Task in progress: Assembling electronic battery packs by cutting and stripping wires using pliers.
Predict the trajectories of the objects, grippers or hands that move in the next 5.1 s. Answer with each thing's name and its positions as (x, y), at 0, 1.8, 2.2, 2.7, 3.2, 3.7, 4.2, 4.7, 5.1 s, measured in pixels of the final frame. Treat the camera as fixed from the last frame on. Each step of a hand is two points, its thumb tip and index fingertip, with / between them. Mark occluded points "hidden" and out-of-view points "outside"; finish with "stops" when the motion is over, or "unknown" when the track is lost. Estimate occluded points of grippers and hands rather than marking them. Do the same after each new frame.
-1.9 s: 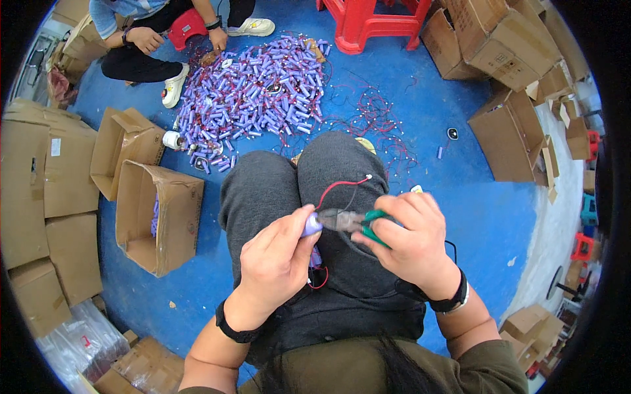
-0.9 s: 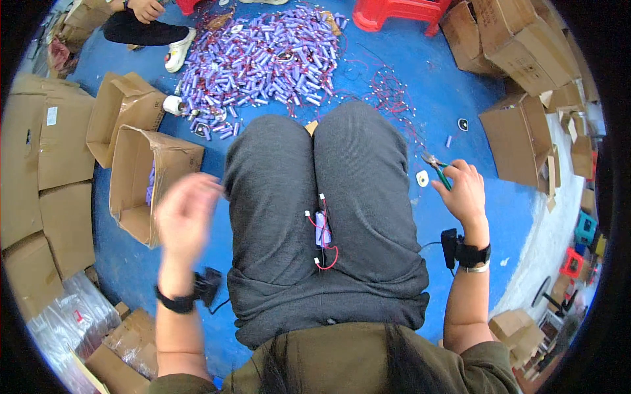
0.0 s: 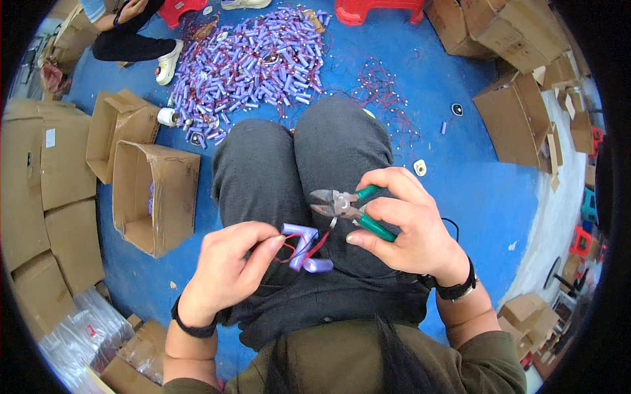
green-handled cutting pliers: (353, 209) (359, 210) (357, 225) (383, 209) (391, 198) (344, 237) (351, 237) (350, 241) (355, 262)
pair of purple battery cells: (301, 242) (302, 223) (298, 226) (284, 227) (313, 227) (319, 229) (319, 226) (322, 231) (322, 237)
purple battery cell: (317, 265) (315, 249) stops
red and black wire with connector: hidden (352, 255) (353, 281) (355, 235) (343, 195) stops
red and black wire with connector: hidden hidden (311, 280) (288, 253) (340, 271) (346, 283) (345, 283) (348, 258) (348, 255)
left hand: (279, 243)/(277, 240) (296, 227)/(311, 193) (307, 235)/(310, 203) (290, 244)/(297, 208) (325, 236)/(301, 171) (322, 236)/(321, 183) (320, 237)/(330, 193) (320, 242)/(333, 199) (319, 241)/(337, 204)
right hand: (353, 242)/(369, 221) (365, 240)/(377, 222) (362, 249)/(379, 233) (382, 249)/(388, 249) (396, 228)/(416, 216) (379, 249)/(383, 237) (379, 253)/(385, 241) (376, 260)/(386, 249) (364, 280)/(382, 267)

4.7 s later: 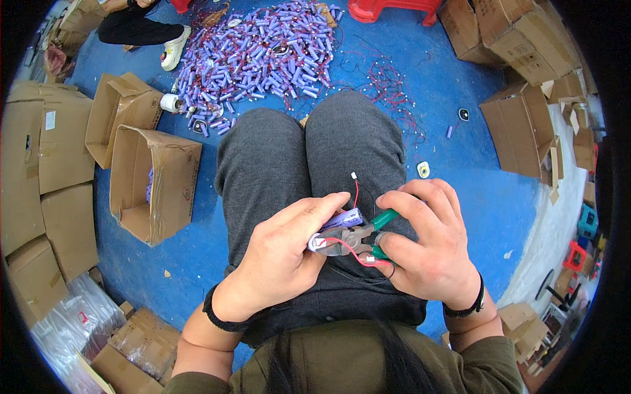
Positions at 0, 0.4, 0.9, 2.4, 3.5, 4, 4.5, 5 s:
green-handled cutting pliers: (359, 238) (363, 259) (442, 158) (412, 195) (388, 211) (443, 193) (385, 212) (376, 216)
pair of purple battery cells: (332, 227) (332, 233) (297, 196) (321, 202) (327, 215) (318, 198) (305, 190) (311, 200)
red and black wire with connector: (357, 192) (355, 190) (392, 164) (395, 161) (397, 170) (397, 174) (389, 157) (378, 163)
red and black wire with connector: (357, 256) (357, 252) (341, 178) (363, 174) (373, 172) (371, 176) (320, 138) (326, 146)
left hand: (328, 238)/(346, 194) (327, 237)/(350, 199) (313, 204)/(312, 165) (334, 215)/(337, 182) (337, 222)/(348, 188) (334, 211)/(333, 177) (298, 178)/(301, 159) (306, 181)/(313, 173)
right hand: (384, 258)/(396, 248) (371, 279)/(389, 267) (436, 188)/(451, 181) (405, 229)/(431, 209) (384, 244)/(409, 226) (398, 239)/(429, 227) (378, 248)/(398, 233) (392, 232)/(405, 222)

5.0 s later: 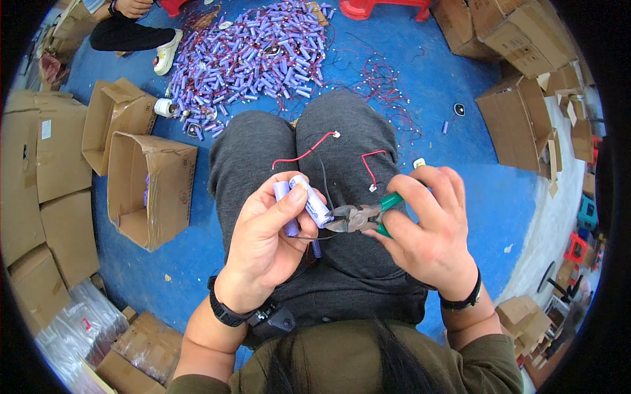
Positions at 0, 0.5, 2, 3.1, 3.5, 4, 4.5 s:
green-handled cutting pliers: (367, 219) (375, 207) (333, 223) (336, 220) (361, 206) (365, 218) (368, 185)
pair of purple battery cells: (300, 205) (319, 206) (289, 187) (299, 191) (294, 197) (310, 222) (308, 195)
red and black wire with connector: (367, 165) (362, 157) (353, 153) (356, 151) (358, 142) (374, 147) (403, 140)
red and black wire with connector: (313, 150) (349, 155) hidden hidden hidden hidden hidden
left hand: (294, 187)/(301, 177) (334, 219)/(335, 186) (272, 166)/(282, 154) (290, 169)/(299, 165) (281, 182)/(287, 153) (321, 239)/(319, 201) (322, 180)/(322, 173)
right hand: (384, 235)/(397, 224) (374, 232)/(396, 221) (352, 242)/(362, 232) (364, 221)/(369, 214) (359, 237)/(377, 218) (364, 244)/(384, 224) (373, 198)/(392, 200)

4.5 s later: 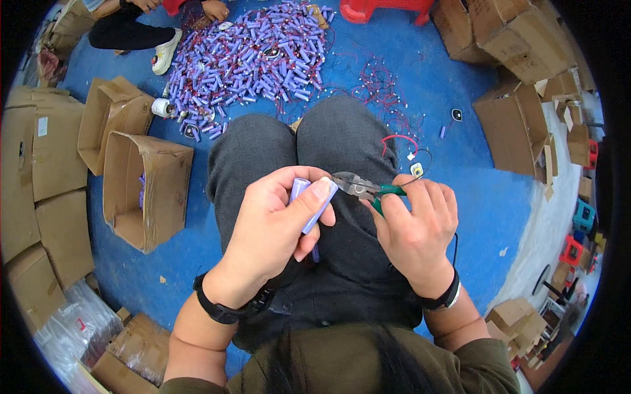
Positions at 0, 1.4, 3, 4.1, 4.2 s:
green-handled cutting pliers: (369, 190) (457, 116) (350, 189) (365, 232) (365, 232)
pair of purple battery cells: (310, 200) (150, 175) hidden hidden hidden
purple battery cell: (315, 253) (315, 253) (328, 230) (308, 231) (308, 231)
red and black wire with connector: (306, 252) (306, 252) (334, 245) (327, 259) (327, 258)
left hand: (325, 185)/(323, 178) (137, 163)/(146, 151) (279, 240)/(295, 213) (309, 243)/(315, 211) (309, 244)/(315, 212)
right hand: (374, 204)/(393, 206) (449, 135)/(469, 135) (323, 252)/(328, 217) (374, 261)/(387, 241) (374, 262)/(388, 241)

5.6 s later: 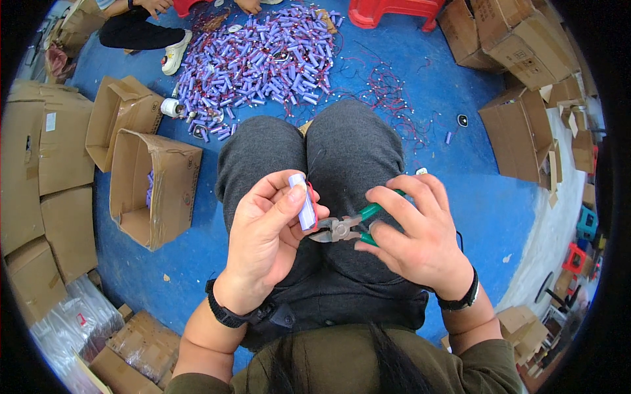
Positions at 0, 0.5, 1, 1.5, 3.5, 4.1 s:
green-handled cutting pliers: (352, 228) (371, 227) (365, 204) (472, 132) (293, 77) (299, 67)
purple battery cell: (303, 201) (318, 226) (308, 209) (134, 180) hidden hidden
red and black wire with connector: (314, 205) (338, 187) (342, 162) (432, 80) hidden hidden
left hand: (293, 188)/(298, 177) (316, 233)/(326, 201) (312, 219)/(307, 198) (132, 175)/(137, 169) (272, 90)/(271, 83) (277, 83)/(274, 76)
right hand: (372, 247)/(386, 236) (366, 264)/(394, 242) (378, 226)/(401, 224) (469, 141)/(482, 138) (299, 86)/(300, 74) (316, 69)/(311, 59)

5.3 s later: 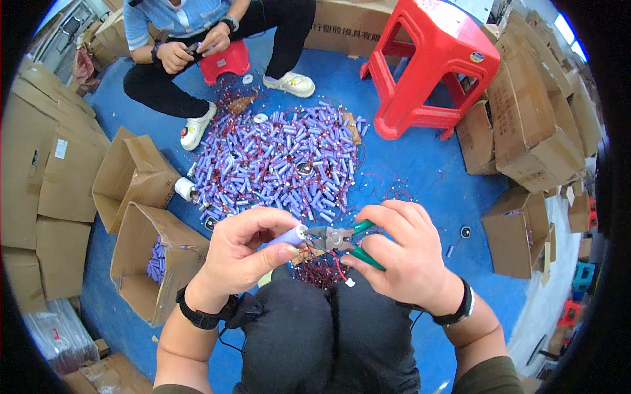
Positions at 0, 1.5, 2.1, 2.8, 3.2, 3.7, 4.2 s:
green-handled cutting pliers: (345, 240) (355, 365) (371, 347) (362, 320) (443, 222) (421, 226) (402, 228)
purple battery cell: (286, 239) (308, 359) (322, 358) (317, 333) (165, 256) hidden hidden
red and black wire with connector: (337, 264) (328, 332) (362, 320) (364, 293) (442, 195) hidden hidden
left hand: (292, 256)/(296, 228) (300, 356)/(303, 330) (316, 359)/(318, 337) (313, 340)/(314, 329) (166, 261)/(168, 257) (222, 247)/(219, 242) (238, 241)/(238, 231)
right hand: (354, 267)/(372, 252) (354, 387)/(371, 375) (372, 357)/(389, 355) (378, 332)/(390, 334) (432, 241)/(448, 242) (415, 238)/(423, 234) (399, 238)/(404, 231)

